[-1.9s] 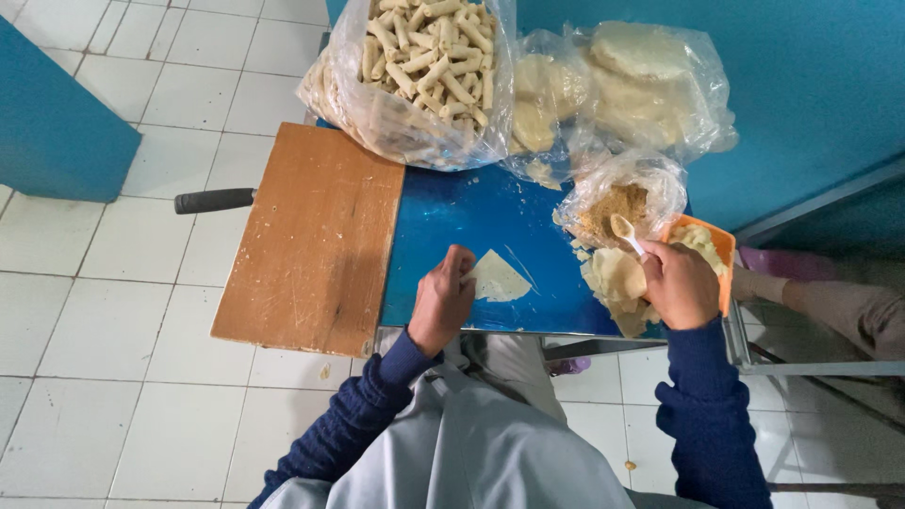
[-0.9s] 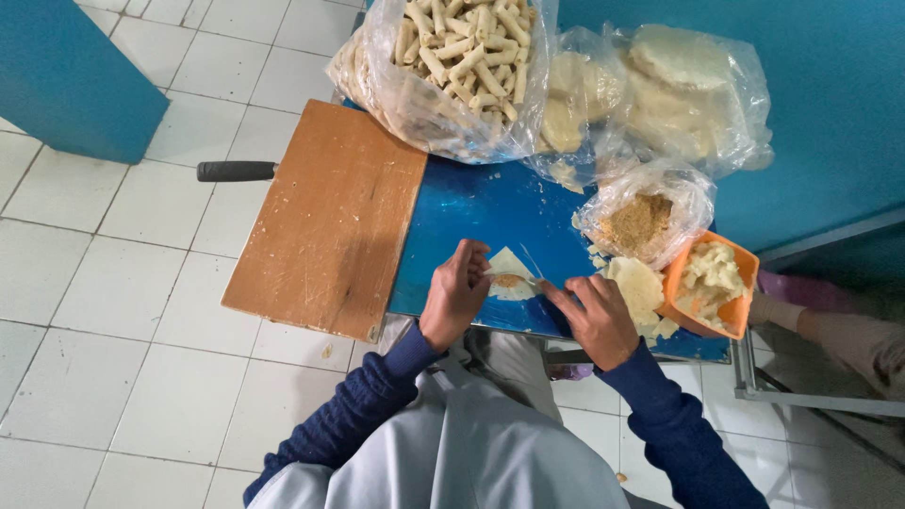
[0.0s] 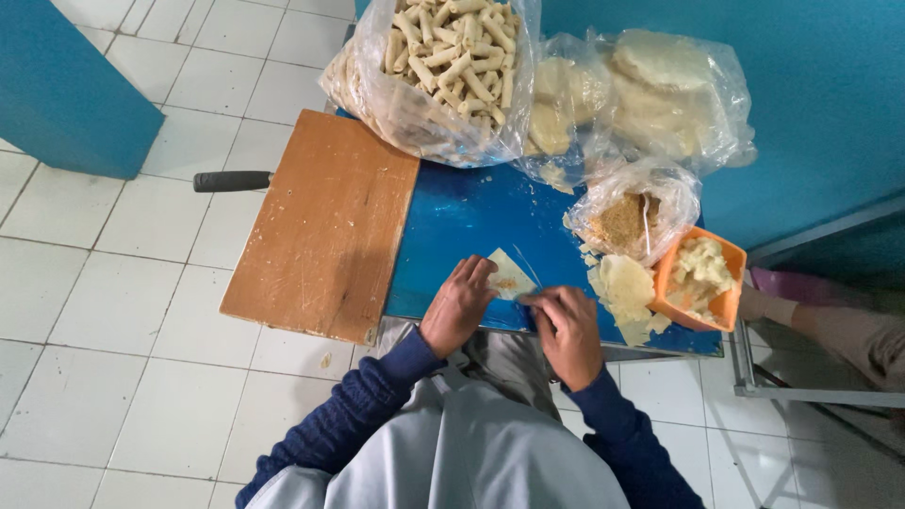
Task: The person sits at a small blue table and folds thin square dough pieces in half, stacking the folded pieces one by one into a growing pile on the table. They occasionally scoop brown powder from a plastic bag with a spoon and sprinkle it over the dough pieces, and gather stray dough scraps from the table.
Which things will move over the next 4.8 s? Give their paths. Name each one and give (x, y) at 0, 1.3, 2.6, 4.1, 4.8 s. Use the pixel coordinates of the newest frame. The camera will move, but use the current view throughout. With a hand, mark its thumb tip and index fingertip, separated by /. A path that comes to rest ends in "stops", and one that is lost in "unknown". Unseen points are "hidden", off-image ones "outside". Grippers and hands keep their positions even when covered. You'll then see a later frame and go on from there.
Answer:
dough wrapper for a filled roll: (508, 277) (504, 276) (499, 264) (505, 239) hidden
left hand: (494, 294)/(494, 270) (502, 305)/(499, 278) (496, 282)/(490, 274) (485, 269)/(484, 249) (492, 272)/(488, 252)
right hand: (538, 306)/(530, 295) (525, 290)/(517, 277) (504, 285)/(502, 277) (513, 247)/(513, 232) (556, 198)/(552, 190)

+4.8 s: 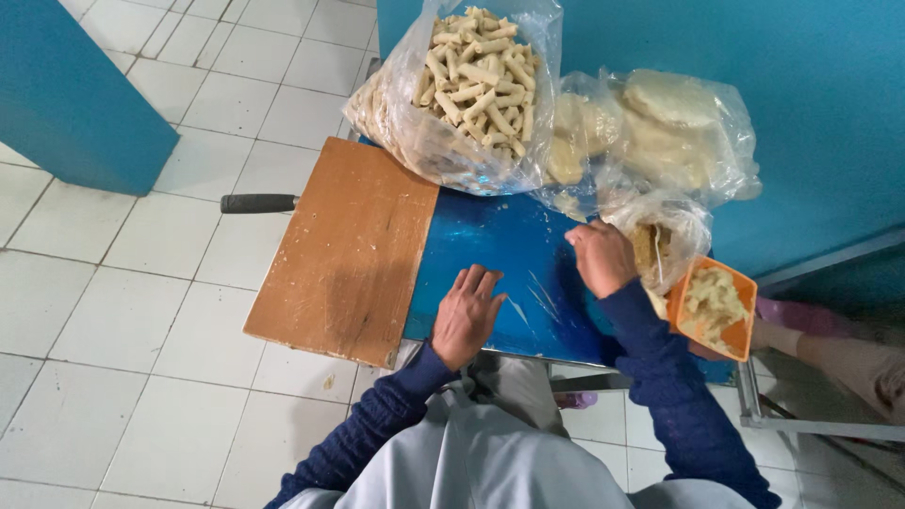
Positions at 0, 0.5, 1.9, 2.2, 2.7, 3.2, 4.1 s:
stack of thin dough sheets: hidden hidden (549, 208) (490, 278) (493, 267) (496, 267) (485, 280)
left hand: (503, 297)/(499, 276) (501, 297)/(497, 271) (494, 264)/(511, 255) (481, 264)/(494, 252) (462, 255)/(488, 244) (472, 264)/(501, 251) (475, 275)/(483, 259)
right hand: (566, 225)/(562, 218) (557, 170)/(574, 111) (570, 211)/(572, 171) (540, 231)/(532, 205) (555, 169)/(567, 172) (509, 280)/(510, 271) (531, 254)/(528, 245)

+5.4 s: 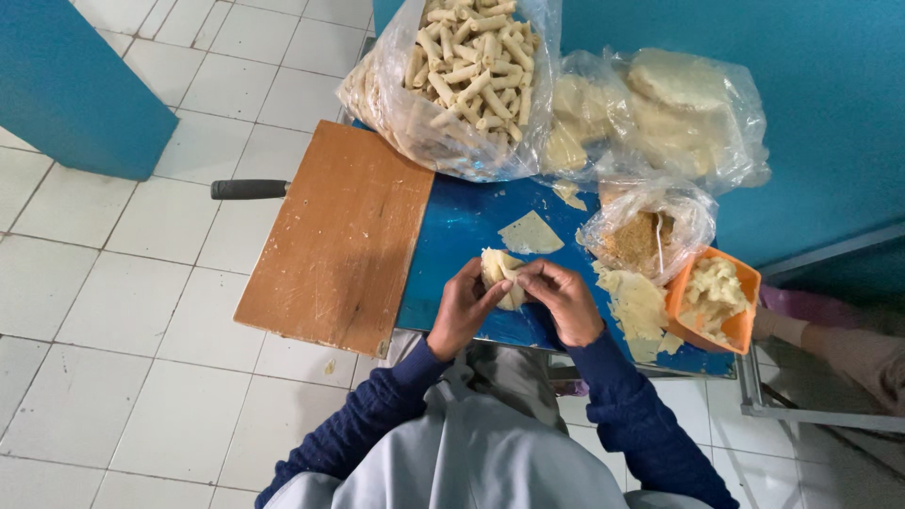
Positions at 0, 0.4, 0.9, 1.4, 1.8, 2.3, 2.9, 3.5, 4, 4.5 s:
thin dough sheet: hidden hidden hidden hidden (550, 243) (534, 238) (532, 235) (532, 235) hidden hidden
left hand: (512, 280)/(502, 272) (509, 271)/(502, 266) (496, 265)/(501, 270) (497, 268)/(501, 271) (491, 267)/(492, 256) (485, 265)/(480, 251) (479, 261)/(492, 253) (499, 269)/(489, 265) (480, 266)/(485, 256) (489, 269)/(491, 249)
right hand: (520, 276)/(514, 277) (509, 288)/(508, 280) (512, 280)/(514, 276) (515, 278)/(512, 280) (569, 229)/(567, 230) (528, 244)/(528, 237) (501, 281)/(509, 265) (542, 249)/(537, 250) (538, 260)/(534, 252) (504, 283)/(509, 267)

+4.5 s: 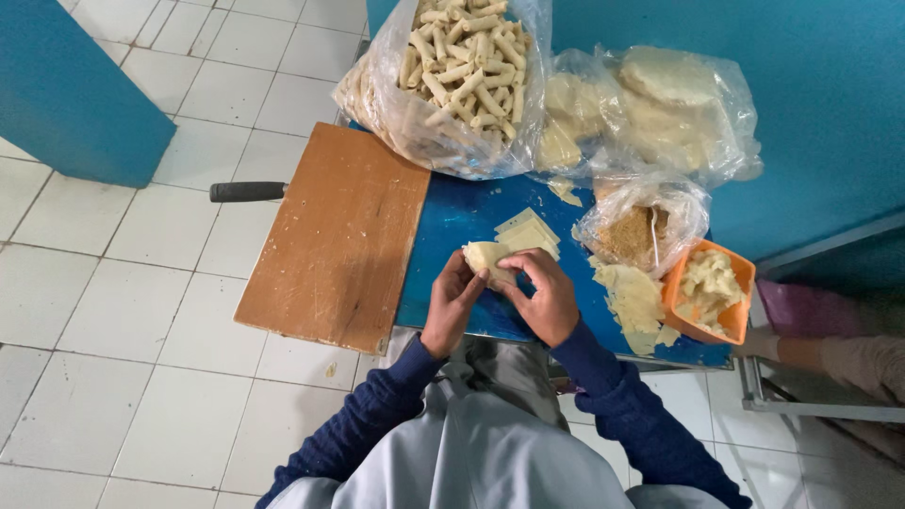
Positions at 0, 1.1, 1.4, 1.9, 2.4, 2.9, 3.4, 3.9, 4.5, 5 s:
thin dough sheet: hidden hidden (547, 239) (529, 247) (529, 248) (529, 248) hidden hidden hidden hidden
thin dough sheet: hidden hidden hidden hidden hidden (556, 231) (529, 255) (530, 248) (530, 248) hidden
thin dough sheet: hidden hidden hidden hidden hidden hidden hidden hidden (511, 277) (525, 261)
left hand: (486, 268)/(488, 248) (496, 272)/(494, 259) (480, 260)/(480, 254) (477, 263)/(476, 255) (493, 265)/(485, 264) (477, 259)/(478, 260) (474, 260)/(476, 260) (492, 266)/(487, 267) (500, 272)/(491, 266) (476, 267)/(474, 257)
right hand: (501, 281)/(506, 265) (503, 276)/(508, 267) (554, 231)/(553, 225) (532, 266)/(529, 256) (502, 275)/(508, 265) (563, 241)/(565, 238) (528, 279)/(528, 267) (506, 271)/(510, 263) (517, 264)/(510, 262) (547, 254)/(545, 249)

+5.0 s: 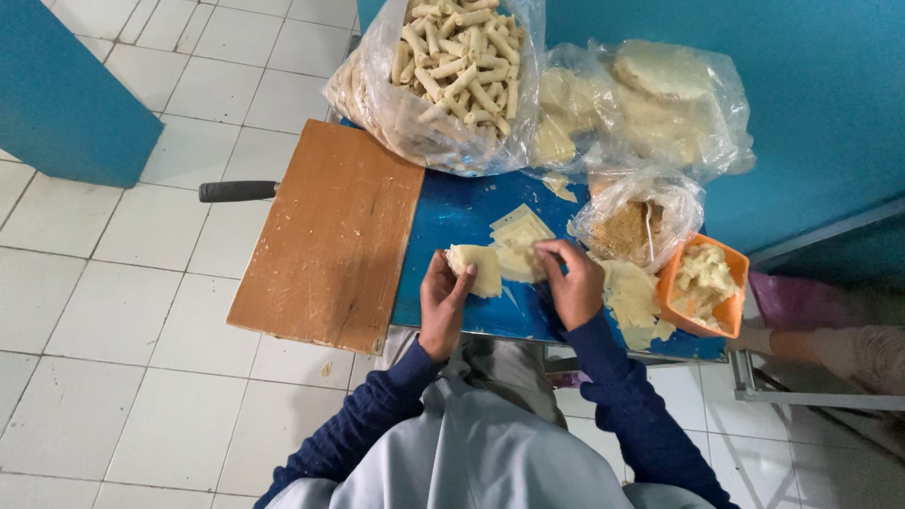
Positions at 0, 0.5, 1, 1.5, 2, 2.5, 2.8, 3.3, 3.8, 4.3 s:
thin dough sheet: hidden hidden hidden (510, 273) (522, 264) (523, 259) hidden hidden hidden hidden
thin dough sheet: hidden hidden hidden hidden hidden hidden hidden (501, 277) (542, 269) (520, 278)
left hand: (472, 264)/(469, 254) (472, 264)/(473, 264) (483, 266)/(484, 264) (483, 264)/(474, 260) (464, 260)/(460, 257) (472, 260)/(474, 261) (476, 262)/(483, 262) (496, 272)/(485, 263) (479, 268)/(468, 262) (470, 269)/(459, 265)
right hand: (543, 250)/(540, 245) (525, 274)/(519, 261) (505, 269)/(505, 266) (528, 257)/(522, 255) (533, 286)/(527, 276) (514, 286)/(513, 271) (499, 273)/(502, 268) (516, 270)/(510, 271) (562, 258)/(560, 255) (530, 305)/(522, 294)

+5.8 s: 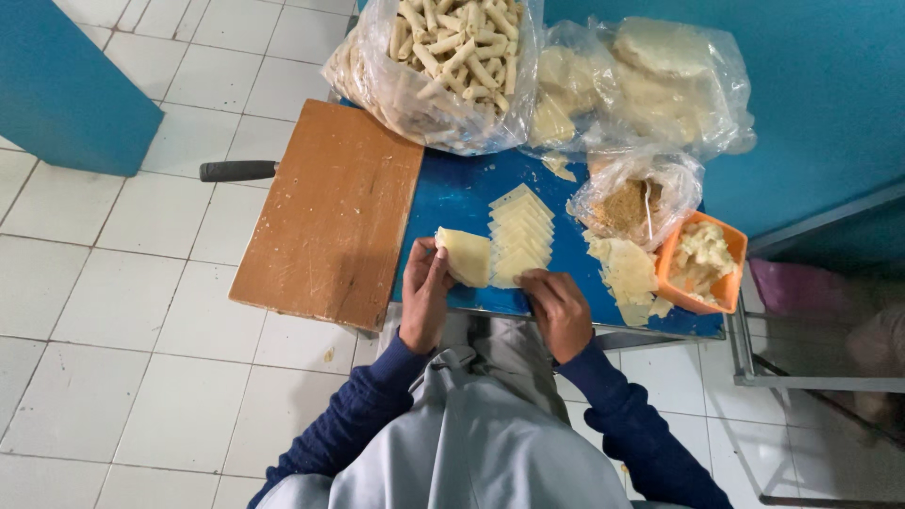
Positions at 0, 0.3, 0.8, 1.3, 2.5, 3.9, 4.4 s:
stack of thin dough sheets: (465, 256) (487, 264) (493, 266) (495, 274) (475, 256) (405, 246) (364, 248)
thin dough sheet: hidden hidden hidden (501, 267) (517, 283) (514, 285) hidden
thin dough sheet: hidden hidden hidden hidden hidden (548, 258) (514, 288)
left hand: (441, 249)/(448, 248) (466, 258)/(470, 256) (487, 265)/(488, 264) (499, 273)/(490, 263) (461, 254)/(462, 250) (398, 251)/(382, 217) (462, 286)/(463, 250)
right hand: (532, 294)/(522, 278) (518, 285)/(523, 268) (503, 277)/(512, 268) (511, 278)/(509, 277) (525, 308)/(518, 295) (552, 272)/(552, 265) (522, 308)/(520, 299)

